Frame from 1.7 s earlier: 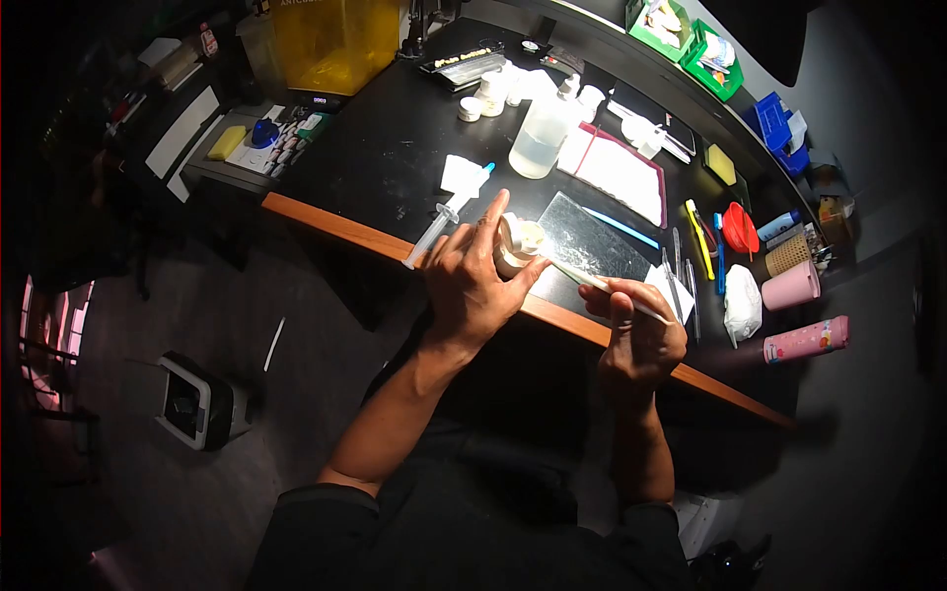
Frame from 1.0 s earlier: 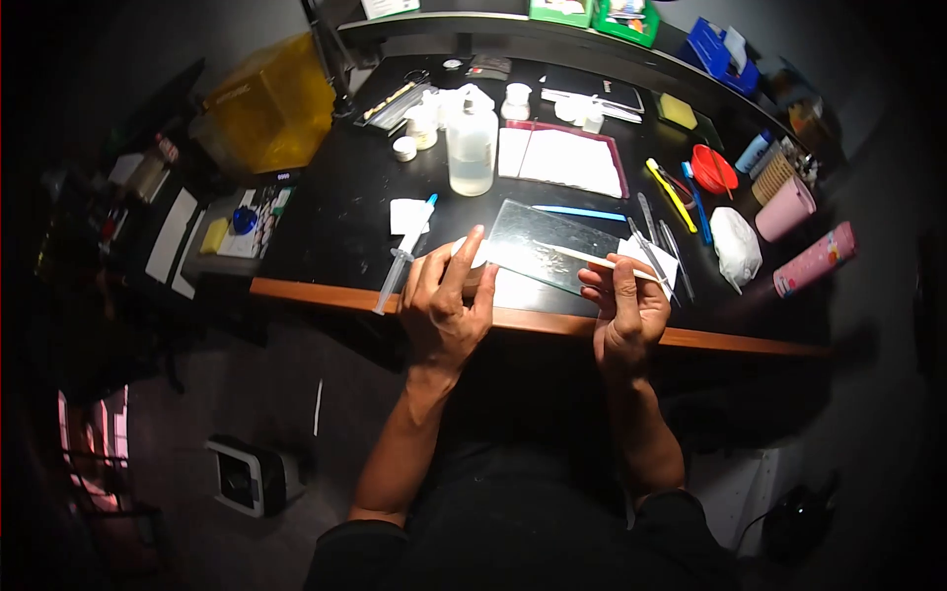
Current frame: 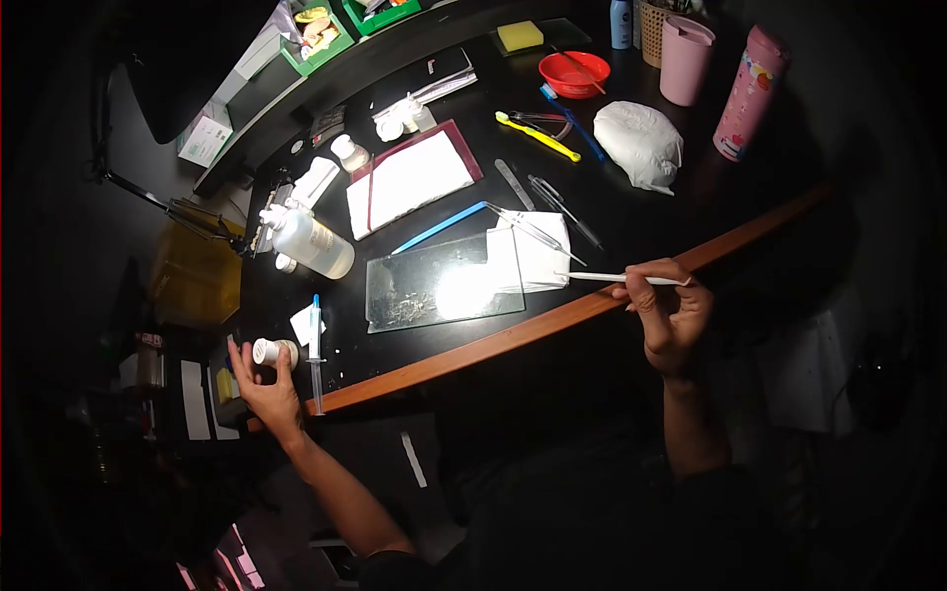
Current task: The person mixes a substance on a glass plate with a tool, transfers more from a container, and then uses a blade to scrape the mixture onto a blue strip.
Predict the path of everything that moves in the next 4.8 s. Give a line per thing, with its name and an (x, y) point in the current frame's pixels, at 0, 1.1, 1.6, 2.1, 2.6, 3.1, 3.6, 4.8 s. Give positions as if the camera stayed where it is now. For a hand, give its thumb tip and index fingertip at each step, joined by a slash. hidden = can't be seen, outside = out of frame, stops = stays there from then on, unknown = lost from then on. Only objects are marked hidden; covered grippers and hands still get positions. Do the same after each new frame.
white mixing spatula: (618, 278) (593, 291) (588, 313) (603, 313) (608, 280) (598, 243) (594, 247) (582, 254)
left hand: (276, 349)/(238, 337) (536, 276)/(532, 268) (548, 287)/(543, 282) (545, 293)/(541, 282) (537, 289)/(538, 279) (547, 294)/(542, 290) (544, 282)/(537, 280) (534, 277)/(535, 269)
right hand: (630, 277)/(627, 275) (596, 303)/(598, 286) (594, 323)/(593, 313) (616, 322)/(616, 317) (624, 277)/(622, 278) (601, 221)/(605, 234) (599, 222)/(601, 237) (597, 253)/(578, 252)

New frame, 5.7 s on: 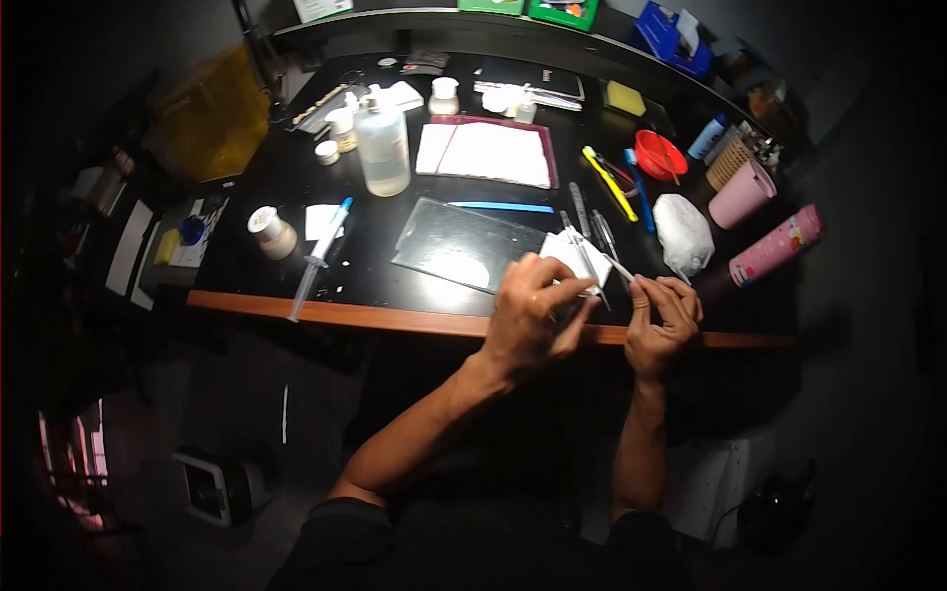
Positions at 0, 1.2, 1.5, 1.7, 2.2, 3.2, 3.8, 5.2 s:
white mixing spatula: (627, 275) (637, 271) (637, 273) (637, 273) (635, 274) (633, 274) (536, 263) (547, 261)
left hand: (594, 304)/(595, 286) outside outside outside outside (567, 439)/(566, 433) (411, 248)/(407, 251) (295, 290)/(294, 290)
right hand: (635, 284)/(639, 278) (641, 280)/(645, 273) (640, 277)/(645, 267) (640, 279)/(644, 271) (638, 282)/(642, 275) (638, 282)/(643, 275) (536, 271)/(540, 263) (543, 197)/(543, 196)

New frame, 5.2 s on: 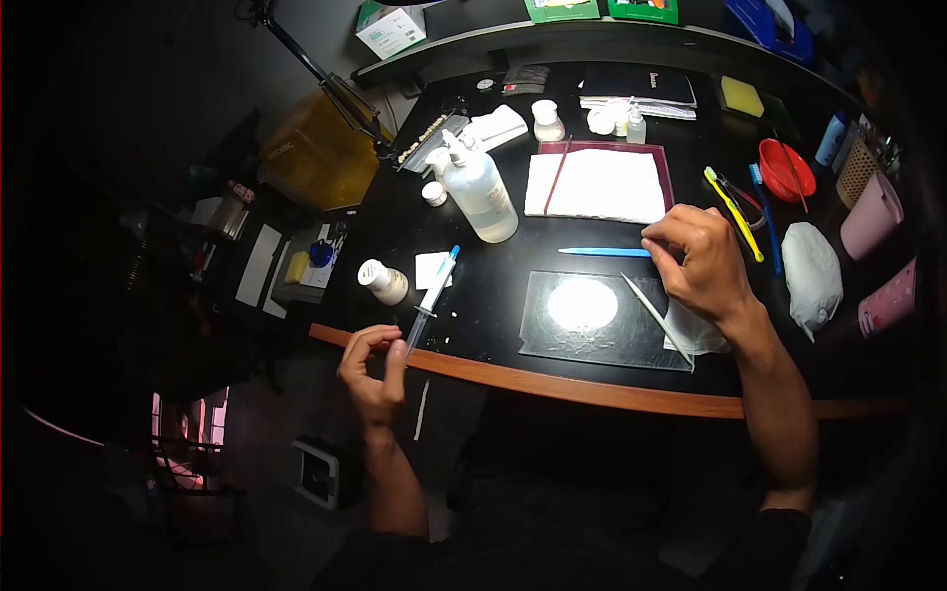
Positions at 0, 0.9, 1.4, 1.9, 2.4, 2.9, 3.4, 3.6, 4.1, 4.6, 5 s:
blue plastic strip: (607, 251) (607, 251) (607, 251) (607, 251) (607, 251) (609, 213) (616, 206) (610, 210) (607, 206) (597, 205) (610, 214)
left hand: (401, 342)/(399, 342) outside (522, 572)/(533, 546) (591, 220)/(591, 214) (563, 214)/(579, 201) (575, 211)/(573, 147) (596, 206)/(605, 195) (597, 205)/(607, 205) (590, 198)/(598, 190) (592, 201)/(589, 207) (608, 217)/(616, 206)
right hand: (653, 246)/(653, 245) (680, 217)/(679, 216) (674, 227)/(673, 224) (673, 233)/(672, 227) (656, 262)/(657, 258) (662, 234)/(667, 231) (655, 236)/(660, 231) (644, 245)/(647, 239) (640, 248)/(633, 224) (638, 252)/(628, 220) (638, 254)/(627, 232)

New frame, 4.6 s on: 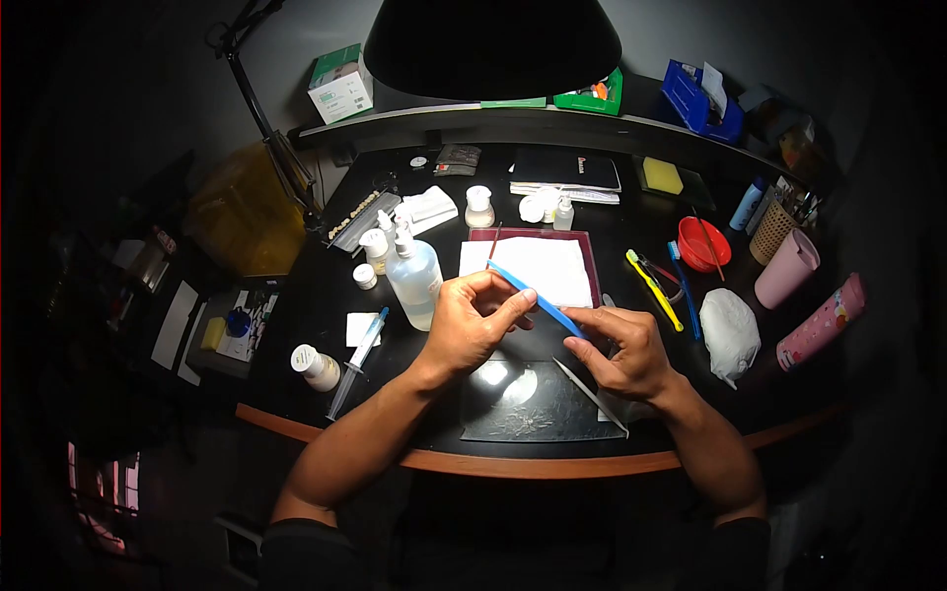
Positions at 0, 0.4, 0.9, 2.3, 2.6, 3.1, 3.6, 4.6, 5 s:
blue plastic strip: (536, 298) (547, 306) (540, 309) (511, 293) (526, 299) (535, 307) (529, 310) (542, 329) (550, 335)
metal scalpel: hidden hidden hidden (620, 317) (620, 317) (622, 320) (660, 266) (646, 317) (633, 339)
left hand: (533, 296)/(529, 300) (548, 311)/(553, 298) (543, 310)/(539, 317) (516, 279)/(528, 295) (533, 297)/(543, 305) (546, 308)/(549, 312) (543, 305)/(544, 314) (559, 333)/(553, 346) (567, 340)/(564, 352)
right hand: (574, 340)/(565, 311) (572, 341)/(562, 321) (567, 352)/(560, 328) (626, 326)/(635, 326) (627, 322)/(633, 322) (631, 332)/(635, 325) (657, 264)/(658, 263) (642, 309)/(638, 296) (602, 334)/(603, 320)

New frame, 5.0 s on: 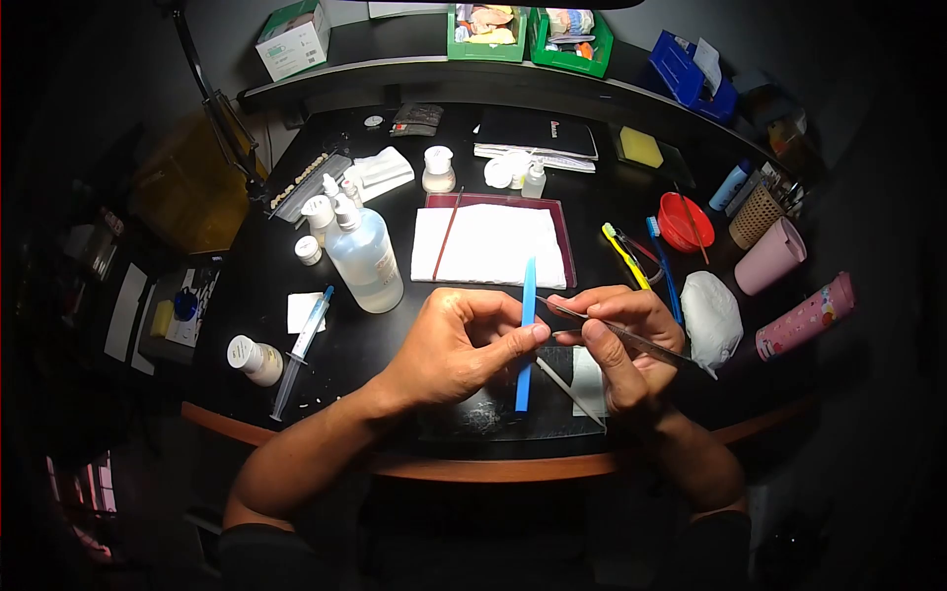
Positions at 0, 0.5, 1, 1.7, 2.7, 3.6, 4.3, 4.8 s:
blue plastic strip: (527, 331) (529, 335) (530, 344) (530, 345) (530, 351) (535, 351) (530, 353) (531, 345)
metal scalpel: (624, 335) (610, 356) (610, 360) (608, 368) (606, 365) (603, 359) stops
right hand: (587, 328)/(589, 311) (565, 341)/(572, 328) (564, 343)/(577, 333) (559, 348)/(578, 343) (559, 346)/(577, 344) (560, 344)/(574, 340) (563, 346)/(578, 338) (571, 343)/(581, 336)

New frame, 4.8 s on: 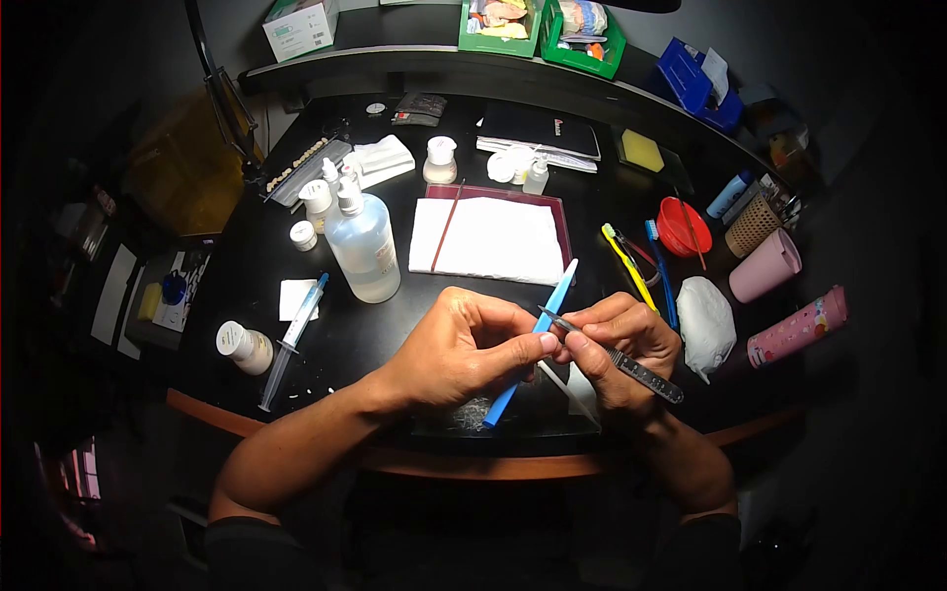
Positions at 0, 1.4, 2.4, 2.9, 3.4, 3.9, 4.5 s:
blue plastic strip: (534, 341) (531, 338) (527, 333) (506, 326) (521, 327) stops
metal scalpel: (611, 355) (610, 371) (636, 332) (614, 362) (621, 351) (615, 354) (607, 364)
left hand: (552, 346)/(555, 355) (550, 344)/(548, 355) (542, 339)/(549, 347) (520, 322)/(529, 340) (535, 322)/(523, 367) stops
right hand: (574, 341)/(585, 335) (570, 345)/(578, 341) (597, 300)/(609, 294) (575, 334)/(591, 332) (585, 316)/(598, 315) (578, 317)/(591, 318) (573, 327)/(580, 327)

